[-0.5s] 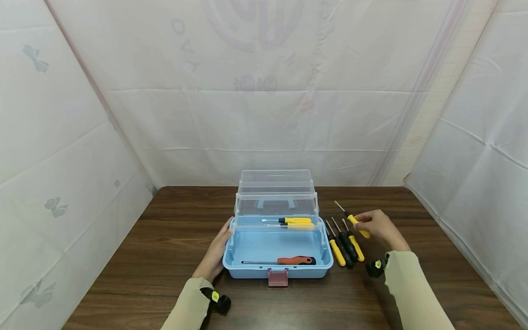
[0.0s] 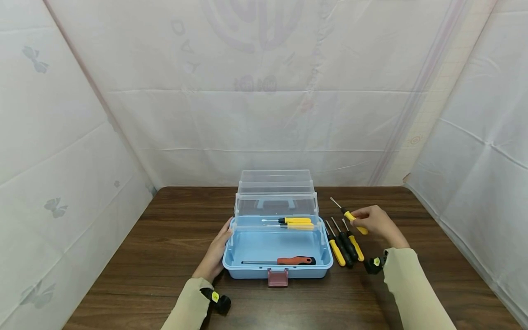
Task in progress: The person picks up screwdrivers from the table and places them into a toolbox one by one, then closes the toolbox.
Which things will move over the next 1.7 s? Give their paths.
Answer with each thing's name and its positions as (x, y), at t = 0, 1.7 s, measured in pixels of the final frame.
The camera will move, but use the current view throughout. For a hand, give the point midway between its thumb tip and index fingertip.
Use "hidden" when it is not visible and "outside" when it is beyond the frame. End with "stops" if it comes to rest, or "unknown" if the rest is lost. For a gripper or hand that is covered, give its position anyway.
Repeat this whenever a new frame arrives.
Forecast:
yellow-handled screwdriver with black collar: (350, 216) (337, 207)
right hand: (346, 222) (335, 212)

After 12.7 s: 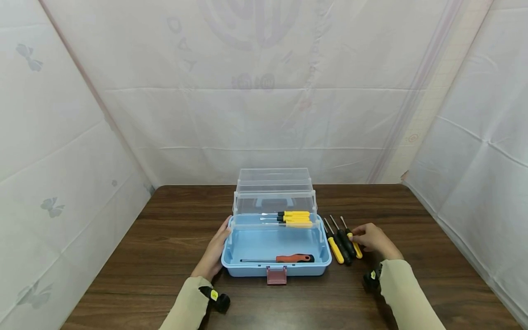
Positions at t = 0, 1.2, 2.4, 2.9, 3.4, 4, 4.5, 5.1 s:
yellow-handled screwdriver with black collar: (351, 237) (350, 237) (351, 237) (351, 236) (352, 233) (350, 227) (349, 221) (346, 213)
right hand: (347, 238) (347, 240) (347, 241) (348, 240) (349, 238) (347, 231) (345, 225) (341, 217)

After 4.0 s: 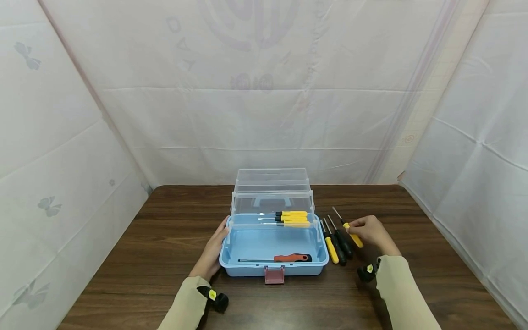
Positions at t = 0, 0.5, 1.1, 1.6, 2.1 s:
yellow-handled screwdriver with black collar: (347, 226) (346, 221) (343, 213) (339, 208) (334, 205)
right hand: (344, 231) (342, 225) (338, 217) (335, 212) (331, 208)

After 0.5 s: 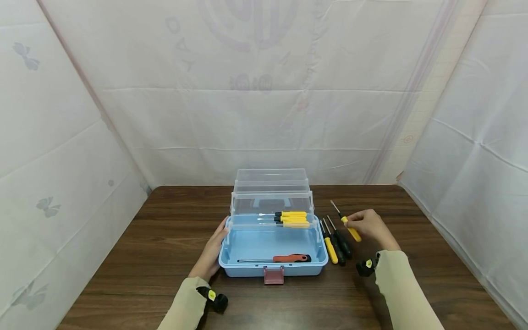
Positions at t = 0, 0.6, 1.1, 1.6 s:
yellow-handled screwdriver with black collar: (346, 221) (343, 214) (338, 208) (333, 205)
right hand: (342, 225) (338, 217) (334, 212) (330, 208)

